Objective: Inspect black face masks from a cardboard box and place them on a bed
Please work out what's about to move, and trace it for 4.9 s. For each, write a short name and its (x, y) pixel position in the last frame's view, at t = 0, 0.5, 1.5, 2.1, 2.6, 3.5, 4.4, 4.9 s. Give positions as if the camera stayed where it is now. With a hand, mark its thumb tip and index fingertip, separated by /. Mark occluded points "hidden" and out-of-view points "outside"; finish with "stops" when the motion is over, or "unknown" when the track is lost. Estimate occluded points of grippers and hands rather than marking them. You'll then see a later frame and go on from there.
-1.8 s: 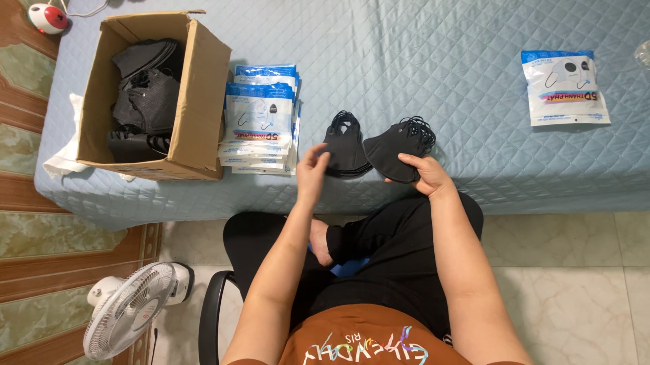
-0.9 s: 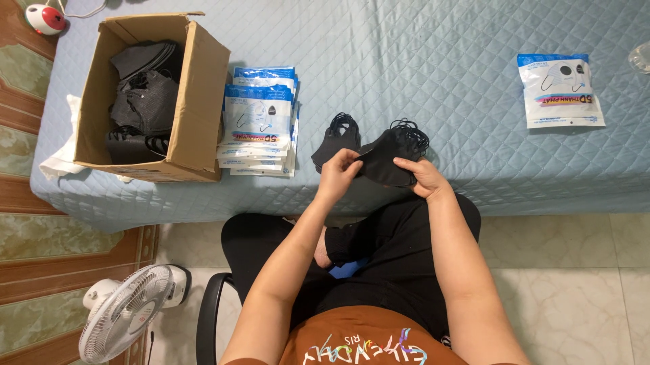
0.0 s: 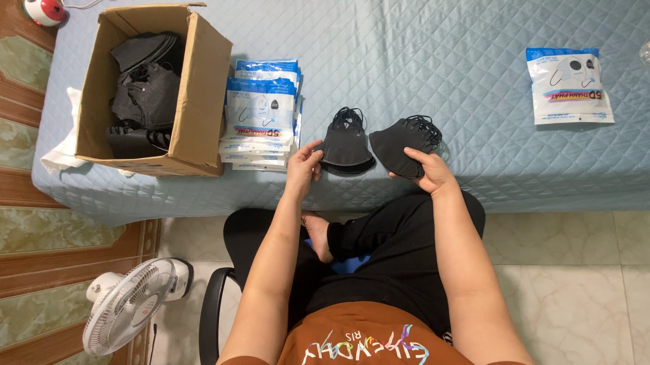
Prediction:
black face mask: hidden hidden hidden hidden hidden (375, 154) (345, 153) (341, 154)
left hand: (320, 152)/(319, 141) (321, 153)/(320, 143) (321, 152)/(320, 143) (318, 151)/(316, 141) (366, 160)/(358, 141) (348, 157)/(349, 148) (320, 159)/(319, 148) (353, 229)/(350, 224)

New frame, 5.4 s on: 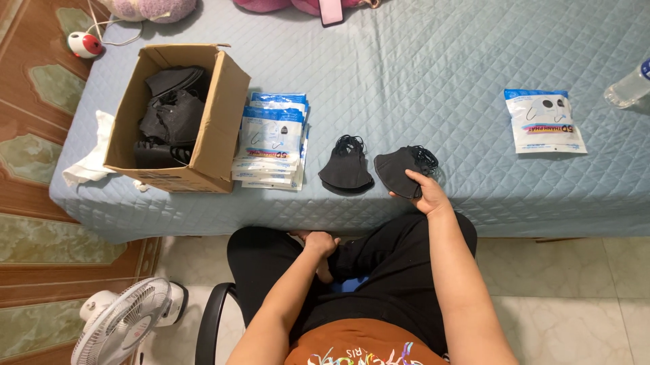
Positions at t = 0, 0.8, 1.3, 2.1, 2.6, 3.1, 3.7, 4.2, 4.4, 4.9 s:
stack of black face masks: (402, 171) (400, 180) (401, 181) (376, 168) (369, 167) (374, 165) (364, 167) (365, 165) stops
left hand: (340, 237)/(327, 242) (332, 245)/(329, 248) (332, 254)/(328, 257) (318, 253)/(311, 257) (318, 250)/(312, 254) (334, 249)/(331, 249) (331, 173)/(322, 159) (344, 170)/(335, 155) (345, 171)/(337, 158) (346, 174)/(340, 160)
right hand: (406, 170)/(402, 166) (403, 178)/(399, 173) (413, 173)/(403, 175) (395, 158)/(379, 161) (386, 153)/(370, 161) (393, 152)/(375, 157) (380, 155)/(367, 165) (373, 162)/(366, 164) stops

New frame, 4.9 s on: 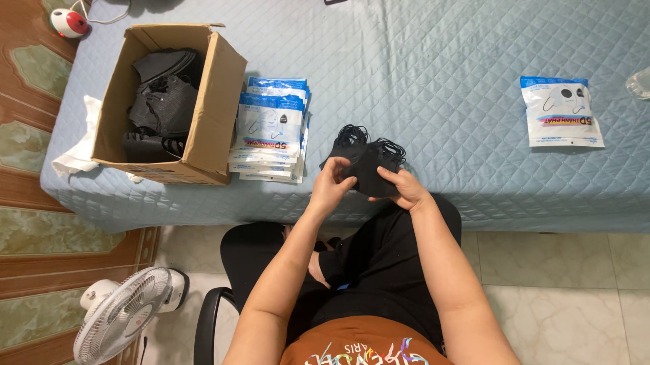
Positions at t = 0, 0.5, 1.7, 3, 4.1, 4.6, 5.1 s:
stack of black face masks: (380, 170) (399, 151) (402, 147) (393, 152) (390, 155) (384, 156) (384, 156)
black face mask: (366, 168) (355, 144) (349, 155) (321, 164) stops
left hand: (355, 180)/(349, 165) (330, 155)/(330, 146) (332, 164)/(328, 156) (351, 183)/(334, 146) (354, 190)/(347, 160) stops
right hand: (380, 167)/(374, 166) (406, 145)/(396, 149) (414, 140)/(402, 144) (405, 143)/(391, 144) (398, 147)/(388, 146) (392, 149)/(382, 149) (393, 148)/(382, 149)

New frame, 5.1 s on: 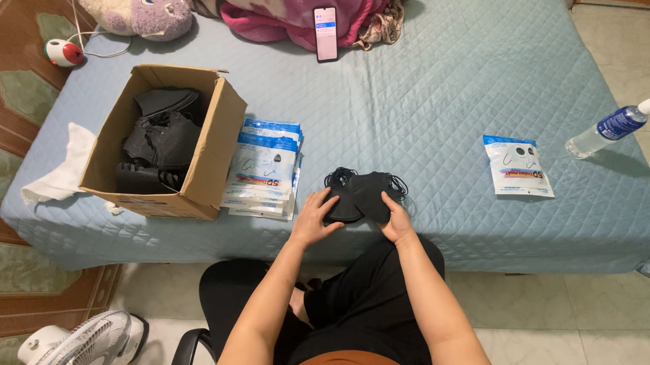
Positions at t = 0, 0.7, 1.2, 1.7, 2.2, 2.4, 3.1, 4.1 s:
stack of black face masks: (373, 196) (375, 196) (370, 195) (364, 201) (367, 199) (366, 199) (369, 202) (392, 182)
black face mask: hidden hidden hidden hidden hidden hidden (357, 196) (342, 192)
left hand: (343, 226)/(339, 196) (342, 226)/(339, 196) (337, 204)/(332, 185) (347, 204)/(339, 185) (349, 208)/(341, 194) (351, 213)/(343, 194) (352, 212)/(341, 197) (301, 282)/(302, 281)
right hand: (382, 188)/(371, 188) (386, 187)/(375, 187) (386, 185)/(370, 190) (375, 193)/(364, 200) (376, 193)/(365, 200) (375, 194)/(365, 198) (370, 195)/(364, 200) (404, 182)/(391, 184)

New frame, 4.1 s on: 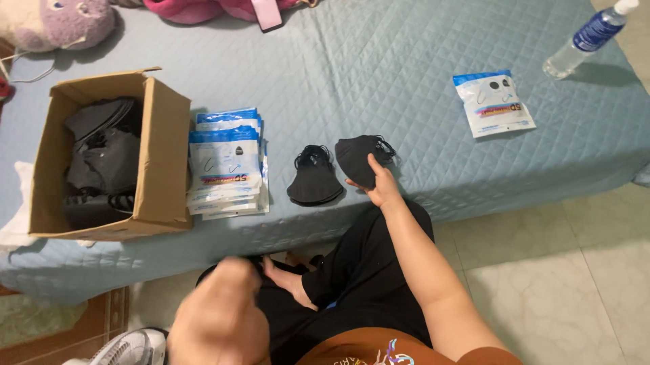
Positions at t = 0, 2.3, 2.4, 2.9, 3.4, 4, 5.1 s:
stack of black face masks: (359, 159) (351, 159) (350, 159) (349, 160) (346, 165) (344, 174) (336, 187)
right hand: (370, 156)/(358, 161) (360, 153)/(354, 156) (360, 153)/(353, 156) (359, 155)/(352, 158) (358, 159)/(346, 164) (353, 167)/(347, 171) (342, 180)/(336, 181)

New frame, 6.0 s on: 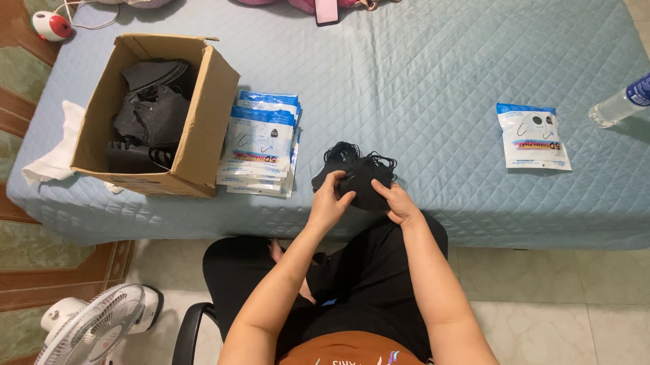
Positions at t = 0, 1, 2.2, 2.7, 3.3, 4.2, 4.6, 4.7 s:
stack of black face masks: (373, 185) (389, 166) (373, 166) (375, 169) (372, 168) (375, 173) (378, 169) (382, 167)
black face mask: (361, 180) (341, 170) (332, 165) (332, 165) (332, 165) (332, 165) (332, 165) hidden
left hand: (352, 194)/(344, 180) (319, 173)/(319, 165) (326, 143)/(329, 132) (357, 174)/(353, 158) (356, 179)/(346, 158) (358, 186)/(350, 170) (349, 181)/(344, 178) (342, 177)/(339, 173)
right hand: (372, 179)/(368, 180) (402, 160)/(395, 166) (390, 160)/(373, 161) (383, 168)/(378, 169) (382, 169)/(375, 170) (374, 174)/(370, 170) (377, 170)/(374, 167) (381, 168)/(377, 167)

